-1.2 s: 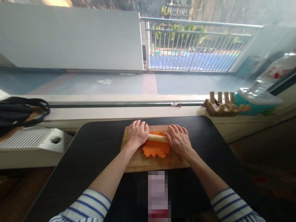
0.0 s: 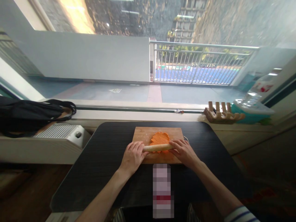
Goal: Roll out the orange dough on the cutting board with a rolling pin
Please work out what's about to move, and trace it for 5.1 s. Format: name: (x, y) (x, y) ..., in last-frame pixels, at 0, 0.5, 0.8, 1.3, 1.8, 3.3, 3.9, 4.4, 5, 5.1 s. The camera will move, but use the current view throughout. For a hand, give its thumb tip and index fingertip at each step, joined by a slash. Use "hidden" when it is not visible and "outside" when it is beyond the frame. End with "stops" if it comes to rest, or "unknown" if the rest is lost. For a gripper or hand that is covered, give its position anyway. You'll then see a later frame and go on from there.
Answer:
wooden rolling pin: (158, 147) (159, 144) (159, 141) (159, 140) (159, 139) (158, 139) (157, 137) stops
left hand: (148, 151)/(146, 148) (152, 144)/(146, 136) (151, 135)/(145, 130) (150, 133)/(146, 128) (151, 131)/(145, 126) (151, 131)/(146, 127) (151, 127)/(146, 124) (151, 127)/(147, 124) (151, 125)/(146, 123) (151, 124)/(147, 122)
right hand: (170, 150)/(168, 145) (168, 143)/(167, 135) (166, 136)/(166, 130) (166, 134)/(167, 128) (165, 132)/(167, 125) (165, 134)/(167, 128) (164, 129)/(166, 125) (165, 131)/(166, 126) (164, 128)/(166, 124) (164, 127)/(166, 123)

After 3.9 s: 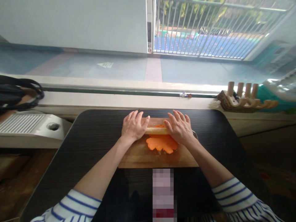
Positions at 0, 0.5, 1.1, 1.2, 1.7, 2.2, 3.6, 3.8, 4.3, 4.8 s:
left hand: (148, 118)/(142, 113) (148, 118)/(142, 113) (148, 116)/(142, 112) (148, 114)/(143, 110) (148, 110)/(144, 109) (148, 118)/(143, 114) (148, 116)/(145, 114) (148, 122)/(144, 119) (147, 122)/(144, 119) (148, 112)/(145, 111)
right hand: (166, 121)/(168, 114) (167, 123)/(169, 115) (166, 120)/(169, 113) (166, 118)/(168, 112) (166, 114)/(167, 111) (166, 123)/(168, 115) (165, 119)/(168, 113) (165, 126)/(169, 118) (165, 125)/(168, 117) (165, 116)/(167, 113)

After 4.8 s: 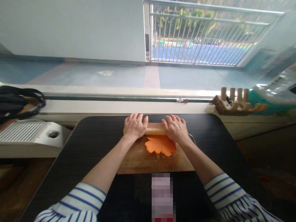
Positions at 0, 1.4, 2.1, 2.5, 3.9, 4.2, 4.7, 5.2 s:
wooden rolling pin: (155, 131) (156, 149) (164, 153) (164, 146) (164, 145) (165, 145) (164, 138) (164, 143)
left hand: (147, 118)/(144, 116) (146, 148)/(142, 143) (157, 149)/(151, 142) (157, 137)/(152, 130) (159, 136)/(152, 127) (159, 134)/(152, 125) (159, 122)/(151, 118) (158, 132)/(151, 125)
right hand: (163, 121)/(165, 118) (167, 155)/(167, 143) (180, 153)/(176, 146) (179, 140)/(176, 133) (178, 141)/(177, 134) (178, 139)/(177, 131) (178, 129)/(176, 123) (178, 138)/(177, 130)

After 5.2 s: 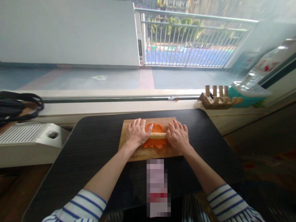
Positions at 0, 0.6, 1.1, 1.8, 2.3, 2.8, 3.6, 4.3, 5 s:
wooden rolling pin: (157, 136) (158, 138) (157, 134) (157, 134) (157, 132) (156, 133) (156, 131) (155, 128) (155, 128)
left hand: (151, 126)/(145, 121) (151, 130)/(146, 124) (152, 123)/(146, 118) (152, 123)/(146, 118) (152, 119)/(146, 116) (151, 121)/(146, 118) (150, 118)/(145, 118) (148, 114)/(144, 117) (148, 114)/(144, 117)
right hand: (169, 129)/(169, 124) (169, 133)/(169, 127) (169, 127)/(168, 121) (169, 127)/(168, 122) (168, 123)/(168, 117) (168, 126)/(167, 121) (167, 122)/(166, 121) (166, 117)/(164, 114) (166, 117)/(164, 113)

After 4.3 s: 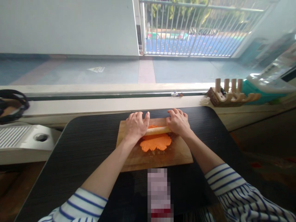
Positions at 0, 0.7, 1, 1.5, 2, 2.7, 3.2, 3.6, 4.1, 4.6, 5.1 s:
wooden rolling pin: (157, 130) (157, 130) (156, 129) (157, 131) (156, 127) (156, 127) (157, 129) (156, 128) (156, 127) (156, 128) (155, 124)
right hand: (169, 117)/(167, 113) (169, 118)/(167, 112) (168, 114)/(167, 109) (168, 118)/(166, 114) (166, 111)/(166, 108) (165, 111)/(165, 108) (167, 114)/(166, 112) (166, 112)/(165, 109) (165, 110)/(165, 108) (166, 112)/(165, 110) (164, 108)/(164, 107)

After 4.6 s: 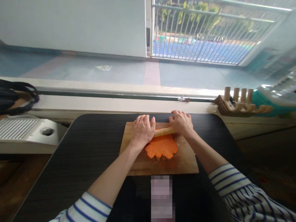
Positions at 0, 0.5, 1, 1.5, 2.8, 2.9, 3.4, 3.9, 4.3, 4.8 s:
wooden rolling pin: (162, 132) (160, 128) (165, 138) (161, 129) (161, 128) (161, 128) (161, 130) (162, 134) (163, 139) (162, 149)
left hand: (154, 119)/(151, 119) (153, 112)/(149, 114) (156, 128)/(153, 123) (153, 115)/(150, 117) (152, 112)/(148, 115) (153, 111)/(148, 113) (153, 116)/(150, 116) (153, 123)/(150, 121) (153, 131)/(150, 125) (152, 149)/(149, 137)
right hand: (173, 117)/(171, 114) (171, 112)/(171, 111) (176, 127)/(173, 125) (172, 116)/(171, 114) (173, 115)/(171, 115) (172, 115)/(171, 115) (172, 119)/(170, 117) (174, 127)/(172, 125) (175, 134)/(173, 130) (175, 155)/(173, 143)

